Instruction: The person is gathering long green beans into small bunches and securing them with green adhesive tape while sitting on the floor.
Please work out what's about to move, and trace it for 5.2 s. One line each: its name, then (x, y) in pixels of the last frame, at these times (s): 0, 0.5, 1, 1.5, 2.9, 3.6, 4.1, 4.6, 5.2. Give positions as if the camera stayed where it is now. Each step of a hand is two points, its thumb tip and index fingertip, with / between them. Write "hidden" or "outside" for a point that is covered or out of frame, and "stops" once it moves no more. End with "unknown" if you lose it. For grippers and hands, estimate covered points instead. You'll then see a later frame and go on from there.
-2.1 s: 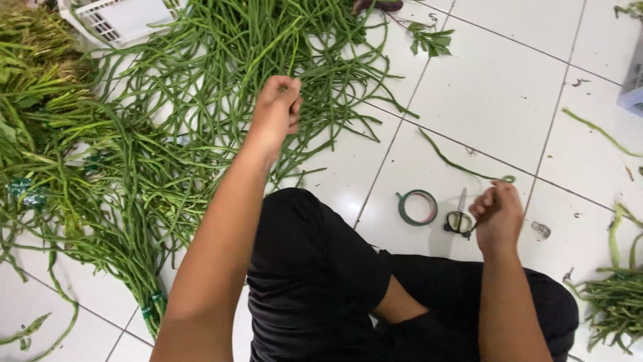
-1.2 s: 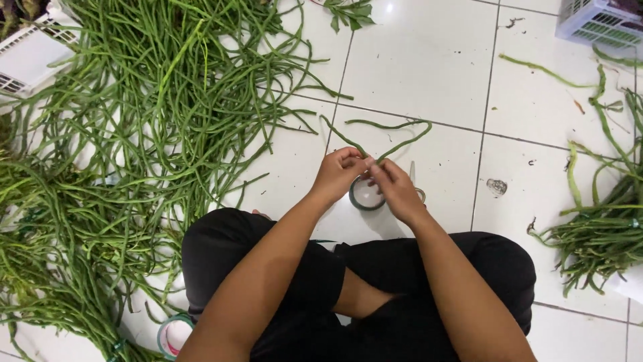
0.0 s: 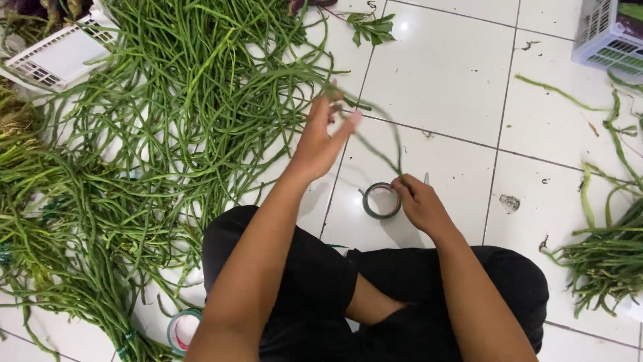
bunch of long green beans: (377, 151) (377, 145) (378, 145) (377, 142) (325, 162) (382, 146) (379, 143) (385, 154) (373, 155)
left hand: (360, 115)/(346, 95) (247, 146)/(234, 145) (264, 144)/(248, 136) (305, 137)/(292, 124) (300, 118)/(304, 128) (271, 111)/(257, 109) (281, 112)/(277, 110) (365, 179)/(369, 176) (356, 148)/(356, 152)
right hand: (398, 184)/(394, 192) (401, 185)/(403, 183) (399, 187)/(403, 183) (403, 178)/(401, 179) (358, 204)/(360, 211) (392, 178)/(383, 186) (395, 180)/(386, 188) (395, 175)/(386, 184) (376, 191)/(374, 207)

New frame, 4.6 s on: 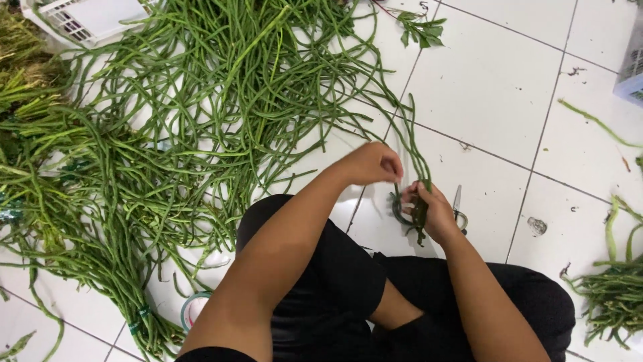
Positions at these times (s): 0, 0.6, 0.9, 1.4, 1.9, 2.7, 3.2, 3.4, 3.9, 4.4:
bunch of long green beans: (415, 159) (403, 159) (378, 171) (359, 160) (404, 157) (404, 152) (409, 164) (406, 165) (404, 165) (363, 183)
left hand: (394, 181)/(398, 178) (386, 149)/(385, 153) (369, 130)/(369, 139) (363, 97)/(350, 89) (287, 98)/(263, 100) (333, 118)/(334, 118) (395, 221)/(402, 210) (392, 222)/(402, 208) (400, 189)/(374, 202) (350, 134)/(354, 145)
right hand: (422, 181)/(411, 189) (403, 195)/(398, 210) (386, 203)/(387, 220) (381, 207)/(383, 226) (407, 190)/(396, 200) (405, 189)/(395, 199) (412, 186)/(403, 199) (406, 184)/(403, 201) (399, 186)/(392, 202) (387, 237)/(390, 244)

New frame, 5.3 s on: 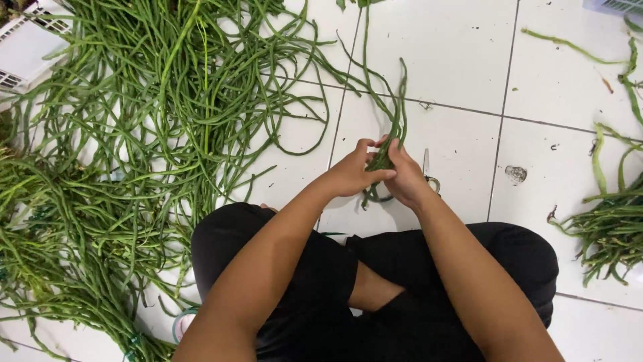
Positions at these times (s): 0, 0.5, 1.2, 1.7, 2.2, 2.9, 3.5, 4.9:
bunch of long green beans: (393, 131) (383, 133) (381, 124) (392, 120) (395, 125) (397, 126) (389, 131) (399, 124)
left hand: (393, 173)/(373, 147) (378, 161)/(375, 150) (368, 157)/(367, 162) (370, 153)/(373, 165) (367, 136)/(371, 142) (373, 155)/(368, 173) (378, 177)/(370, 157) (388, 159)/(379, 169)
right hand: (397, 133)/(375, 143) (387, 141)/(366, 137) (383, 149)/(377, 151) (393, 144)/(388, 141) (396, 141)/(391, 140) (402, 137)/(398, 137) (393, 142)/(389, 138) (397, 135)/(396, 122)

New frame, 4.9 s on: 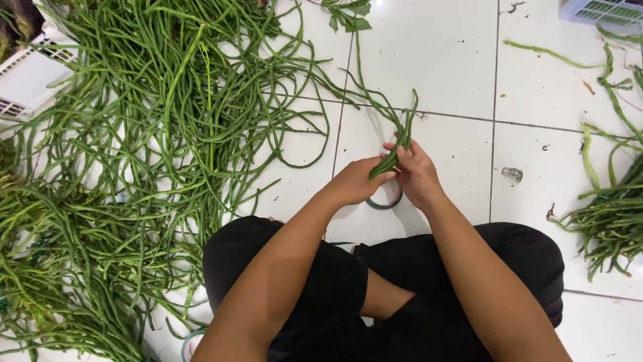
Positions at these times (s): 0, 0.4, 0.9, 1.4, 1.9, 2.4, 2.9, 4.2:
bunch of long green beans: (400, 136) (382, 140) (369, 118) (381, 131) (381, 132) (377, 126) (389, 134) (386, 133)
green tape roll: (383, 193) (378, 192) (375, 171) (375, 168) (376, 170) (379, 177) (380, 173) (371, 168)
left hand: (390, 171)/(381, 180) (357, 160)/(354, 170) (356, 141)/(358, 151) (362, 160)/(361, 160) (362, 158)/(363, 162) (359, 149)/(359, 148) (363, 158)/(366, 163) (357, 149)/(362, 159)
right hand: (398, 147)/(396, 134) (375, 180)/(375, 180) (366, 185)/(373, 158) (369, 182)/(374, 154) (370, 175)/(370, 159) (379, 162)/(373, 163) (382, 161)/(376, 163) (367, 169)/(368, 156)

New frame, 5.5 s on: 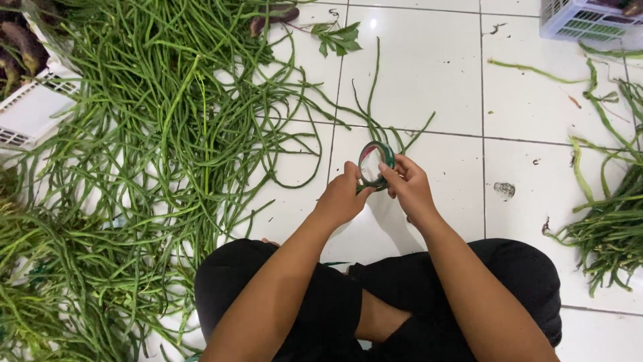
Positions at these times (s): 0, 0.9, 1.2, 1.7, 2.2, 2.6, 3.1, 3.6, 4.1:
bunch of long green beans: (387, 141) (389, 140) (384, 146) (387, 155) (383, 152) (383, 156) (380, 153) (380, 155) (381, 159)
green tape roll: (376, 164) (380, 168) (384, 186) (378, 196) (373, 192) (372, 195) (368, 190) (360, 194) (359, 206)
left hand: (366, 189)/(356, 181) (355, 171)/(363, 182) (350, 165)/(363, 168) (373, 178)/(369, 176) (361, 175)/(358, 176) (365, 184)/(358, 176) (360, 175)/(358, 173) (358, 177)/(358, 175) (356, 179)/(357, 175)
right hand: (382, 166)/(385, 157) (386, 186)/(391, 178) (385, 205)/(390, 205) (372, 189)/(365, 189) (366, 192)/(361, 189) (363, 194)/(357, 188) (362, 192)/(355, 186) (359, 195)/(354, 189) (392, 190)/(401, 200)

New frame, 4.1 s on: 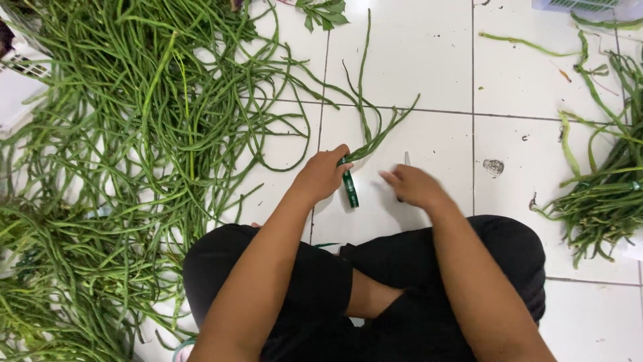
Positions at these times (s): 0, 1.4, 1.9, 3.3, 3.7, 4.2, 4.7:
bunch of long green beans: (372, 141) (376, 155) (379, 163) (383, 172) (385, 172) (382, 151) (379, 144)
green tape roll: (351, 190) (355, 209) (360, 217) (362, 223) (362, 223) (369, 195) (366, 189)
small scissors: (406, 179) (387, 191) (386, 196) (400, 197) (420, 187) stops
left hand: (347, 163)/(348, 159) (354, 174)/(358, 174) (362, 185)/(365, 185) (356, 204)/(366, 192) (359, 205)/(365, 192) (360, 184)/(363, 169) (358, 173)/(364, 162)
right hand: (384, 173)/(394, 183) (396, 198)/(398, 193) (397, 203)/(396, 199) (410, 200)/(407, 197) (425, 191)/(425, 186) (362, 186)/(364, 180) (371, 173)/(364, 168)

